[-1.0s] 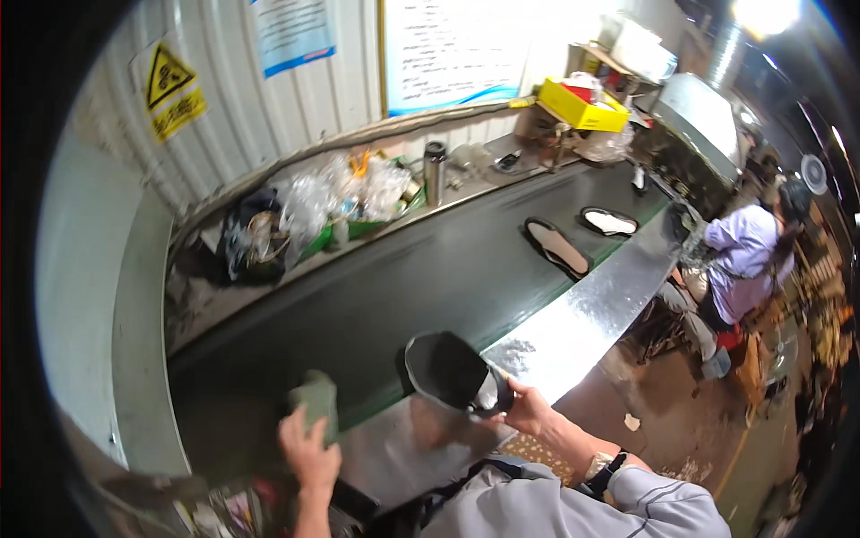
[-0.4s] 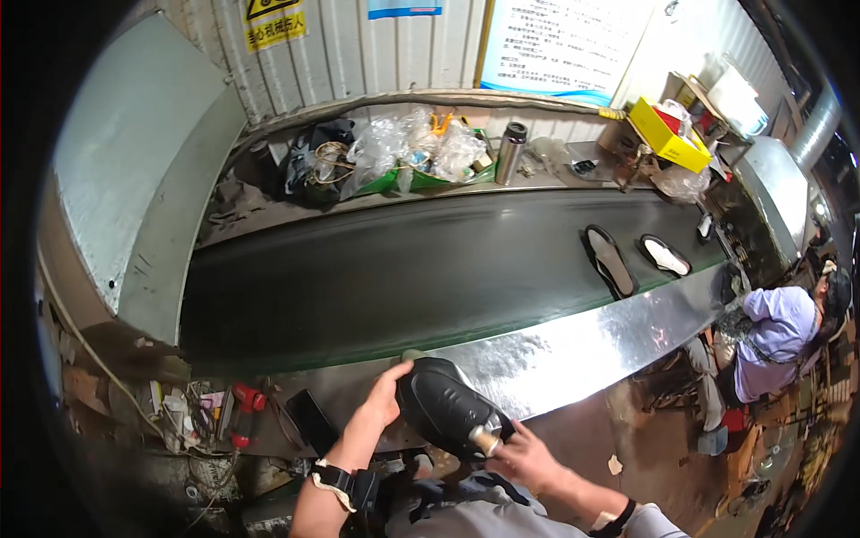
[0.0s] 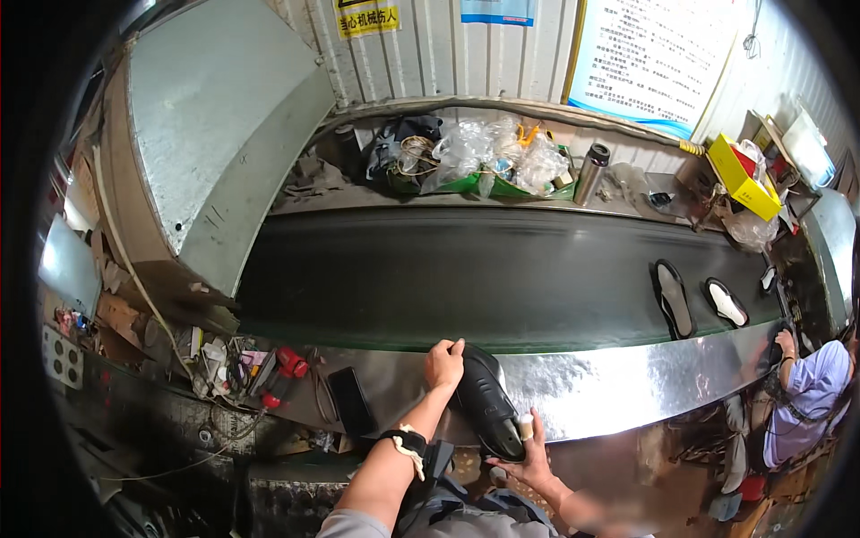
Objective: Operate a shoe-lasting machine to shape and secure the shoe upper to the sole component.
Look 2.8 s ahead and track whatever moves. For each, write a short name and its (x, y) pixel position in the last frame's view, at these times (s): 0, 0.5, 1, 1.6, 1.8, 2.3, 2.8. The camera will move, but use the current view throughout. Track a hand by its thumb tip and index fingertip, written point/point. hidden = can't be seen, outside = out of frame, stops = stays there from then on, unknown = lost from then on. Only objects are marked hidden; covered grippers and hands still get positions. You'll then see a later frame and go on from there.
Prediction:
black leather shoe upper: (489, 399) (507, 430) (468, 481) outside outside outside outside
green shoe last: (511, 429) (521, 456) (504, 509) outside outside outside outside
left hand: (464, 342)/(457, 348) (482, 382)/(464, 379) (421, 431)/(408, 433) outside outside outside outside
right hand: (497, 460)/(521, 427) (521, 479)/(532, 442) (476, 461)/(477, 434) outside outside outside outside

